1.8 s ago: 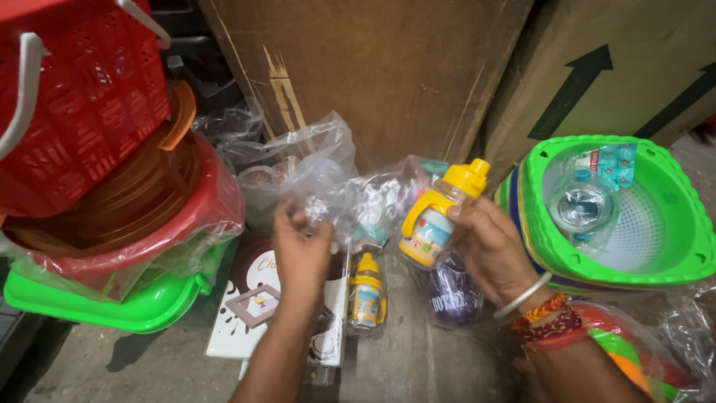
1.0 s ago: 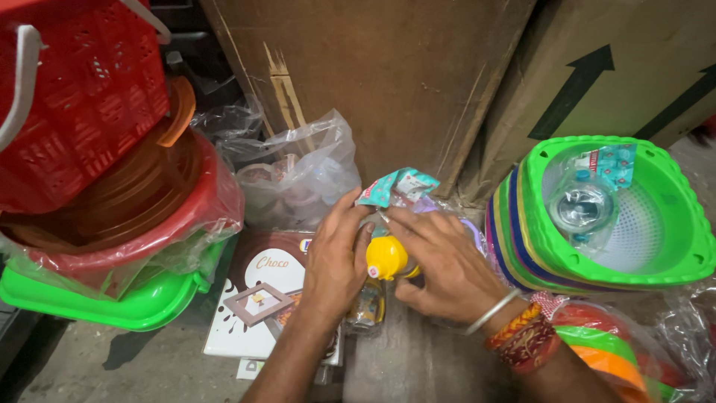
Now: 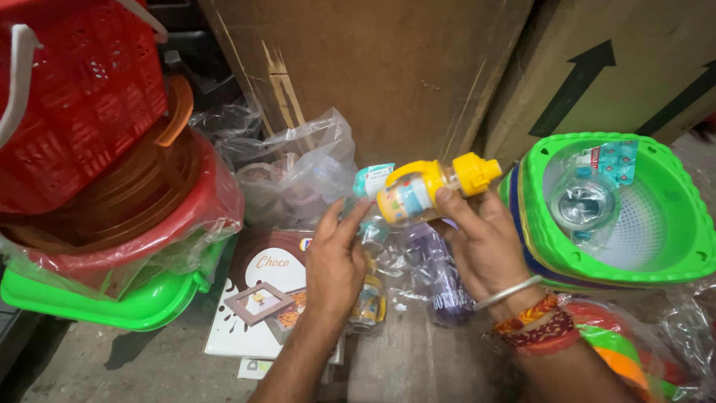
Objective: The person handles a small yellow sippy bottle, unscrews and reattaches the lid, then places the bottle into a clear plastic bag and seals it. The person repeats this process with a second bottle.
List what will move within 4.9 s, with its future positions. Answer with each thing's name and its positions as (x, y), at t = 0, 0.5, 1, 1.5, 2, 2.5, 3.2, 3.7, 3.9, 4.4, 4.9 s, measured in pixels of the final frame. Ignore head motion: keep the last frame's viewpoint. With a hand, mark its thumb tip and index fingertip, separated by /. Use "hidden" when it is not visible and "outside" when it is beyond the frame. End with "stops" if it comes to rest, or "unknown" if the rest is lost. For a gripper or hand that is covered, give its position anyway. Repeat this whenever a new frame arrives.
yellow sippy bottle: (431, 188) (432, 183) (412, 195) (407, 202) (410, 226) (418, 239) (417, 290) (378, 259) (370, 273) (398, 247) (407, 245)
clear plastic bag with teal header: (389, 235) (393, 230) (394, 230) (402, 239) (407, 267) (410, 289) (397, 222) (380, 199) (372, 204) (366, 204) (392, 205)
left hand: (352, 243)/(364, 200) (379, 238)/(367, 194) (364, 233)/(352, 194) (368, 239)/(360, 191) (378, 242)/(381, 198) (376, 234)/(376, 199) (371, 238)/(384, 208) (355, 217)/(354, 198) (342, 215)/(342, 199) (346, 224)/(343, 212) (372, 243)/(373, 204)
right hand: (445, 191)/(443, 172) (456, 190)/(444, 171) (418, 217)/(438, 175) (409, 233)/(430, 158) (404, 244)/(421, 176) (409, 236)/(422, 202) (416, 309)/(397, 266) (400, 285)/(380, 232) (393, 289)/(366, 246) (397, 274)/(390, 221) (422, 216)/(407, 218)

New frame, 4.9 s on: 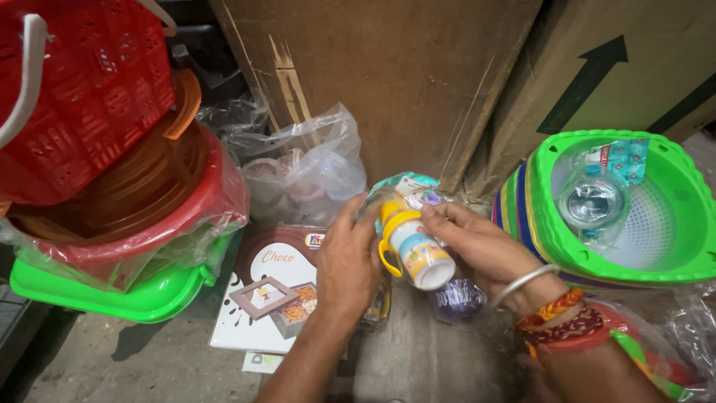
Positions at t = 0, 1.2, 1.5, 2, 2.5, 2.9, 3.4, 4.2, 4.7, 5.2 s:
yellow sippy bottle: (412, 242) (414, 226) (414, 229) (411, 215) (403, 229) (402, 240) (409, 246) (405, 264) (408, 278) (412, 272)
clear plastic bag with teal header: (397, 201) (414, 213) (419, 216) (404, 207) (400, 218) (404, 222) (414, 221) (399, 232) (404, 240) (412, 238)
left hand: (376, 240)/(378, 201) (388, 248)/(389, 202) (403, 233)/(394, 200) (396, 223)/(387, 200) (381, 214)/(384, 196) (379, 222)/(386, 200) (387, 226)/(393, 202) (375, 220)/(377, 218) (368, 209)/(345, 184) (374, 213)/(373, 205)
right hand: (427, 213)/(412, 215) (427, 209)/(446, 175) (422, 206)/(423, 192) (407, 234)/(431, 168) (407, 254)/(405, 216) (426, 222)/(418, 196) (440, 205)/(460, 179) (381, 272)/(378, 220) (395, 254)/(388, 223) (402, 236)/(407, 209)

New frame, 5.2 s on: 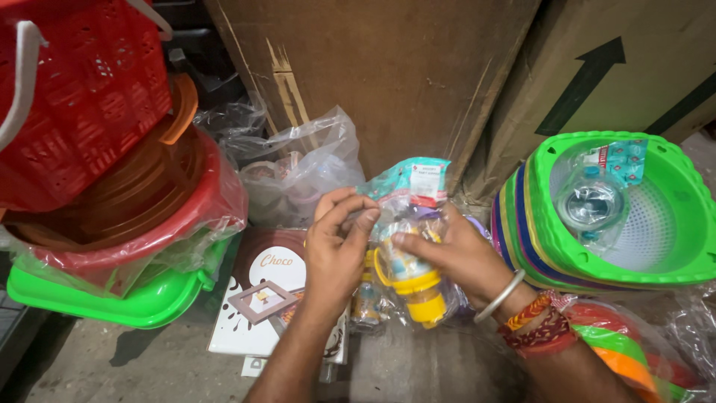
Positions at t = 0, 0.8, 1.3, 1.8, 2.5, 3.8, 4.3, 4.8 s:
yellow sippy bottle: (412, 275) (409, 268) (410, 274) (415, 259) (407, 248) (383, 254) (395, 252) (516, 205)
clear plastic bag with teal header: (411, 241) (404, 236) (409, 239) (416, 234) (409, 227) (381, 232) (399, 223) (517, 184)
left hand: (373, 216)/(371, 207) (385, 216)/(361, 239) (390, 220)/(395, 206) (399, 227)/(407, 212) (394, 235)/(395, 221) (344, 199)/(363, 208) (376, 207)/(384, 207) (484, 161)/(489, 166)
right hand: (400, 239)/(406, 211) (394, 234)/(410, 200) (398, 250)/(398, 208) (418, 220)/(415, 197) (425, 205)/(401, 211) (417, 209)/(398, 207) (440, 195)/(415, 192) (422, 224)/(396, 221)

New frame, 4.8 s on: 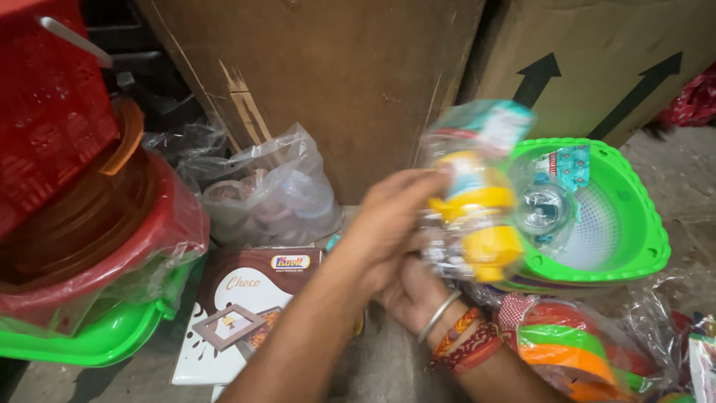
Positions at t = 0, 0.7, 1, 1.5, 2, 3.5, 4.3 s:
yellow sippy bottle: (474, 213) (617, 222) stops
clear plastic bag with teal header: (474, 193) (615, 193) stops
yellow sippy bottle: (339, 323) (339, 323) (339, 323) (339, 323) (338, 306) (326, 232) (338, 252)
clear plastic bag with teal header: (333, 280) (333, 280) (333, 280) (333, 280) (328, 289) (308, 214) (341, 229)
left hand: (439, 173)/(448, 176) (459, 172)/(429, 150) (352, 209)/(343, 202) (321, 215)/(319, 207) (316, 217)/(317, 207) (334, 219)/(349, 208) (358, 255)/(359, 219)
right hand: (390, 234)/(366, 233) (364, 253)/(357, 252) (390, 225)/(382, 223) (355, 250)/(368, 238) (347, 283)/(360, 276) (384, 228)/(360, 219) (389, 213)/(397, 184)

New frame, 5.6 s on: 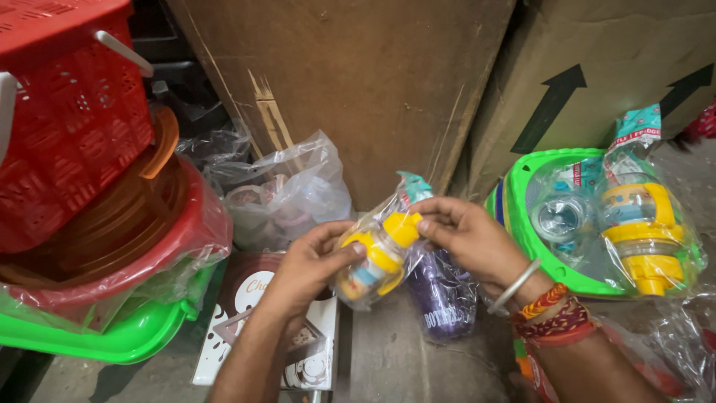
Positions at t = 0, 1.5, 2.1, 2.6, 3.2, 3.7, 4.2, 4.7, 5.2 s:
yellow sippy bottle: (377, 257) (395, 225) (388, 225) (378, 236) (372, 230) stops
clear plastic bag with teal header: (383, 241) (379, 303) stops
left hand: (360, 251)/(361, 230) (372, 232)/(389, 225) (361, 227)/(388, 233) (355, 225)/(379, 221) (357, 224)/(374, 208) (357, 229)/(372, 212) stops
right hand: (422, 227)/(413, 217) (435, 191)/(423, 174) (410, 226)/(395, 185) (403, 228)/(398, 203) (398, 225)/(402, 223) (396, 227)/(402, 225) (394, 227)/(400, 225) (394, 229)/(398, 229) (392, 230)/(398, 232)

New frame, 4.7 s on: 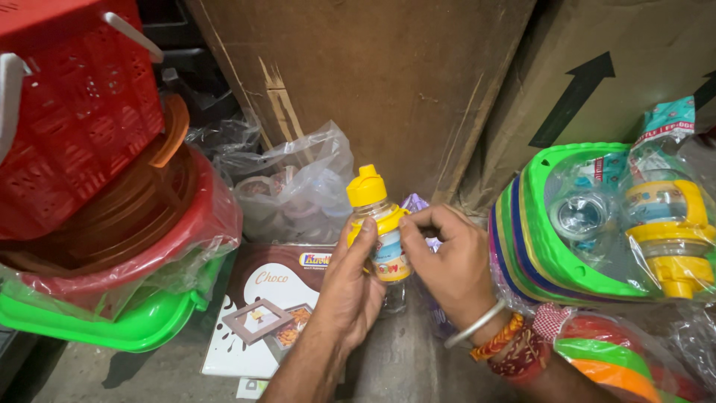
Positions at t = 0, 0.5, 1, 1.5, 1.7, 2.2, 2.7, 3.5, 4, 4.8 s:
yellow sippy bottle: (379, 224) (380, 224) (381, 226) (366, 220) (364, 222) (382, 229) (386, 227) (407, 214) (403, 222) (403, 244)
left hand: (364, 220)/(380, 204) (366, 221)/(380, 204) (363, 218)/(384, 209) (345, 218)/(368, 207) (347, 219)/(370, 211) (366, 224)/(381, 208) (366, 223)/(377, 204) (366, 228)/(384, 225) (398, 256)/(359, 208) (417, 276)/(392, 223)
right hand: (406, 223)/(410, 223) (404, 224)/(410, 226) (404, 218)/(408, 205) (381, 260)/(382, 222) (386, 247)/(388, 229) (404, 227)/(399, 209) (401, 228)/(399, 207) (421, 220)/(410, 192) (430, 211)/(420, 188) (416, 227)/(417, 196)

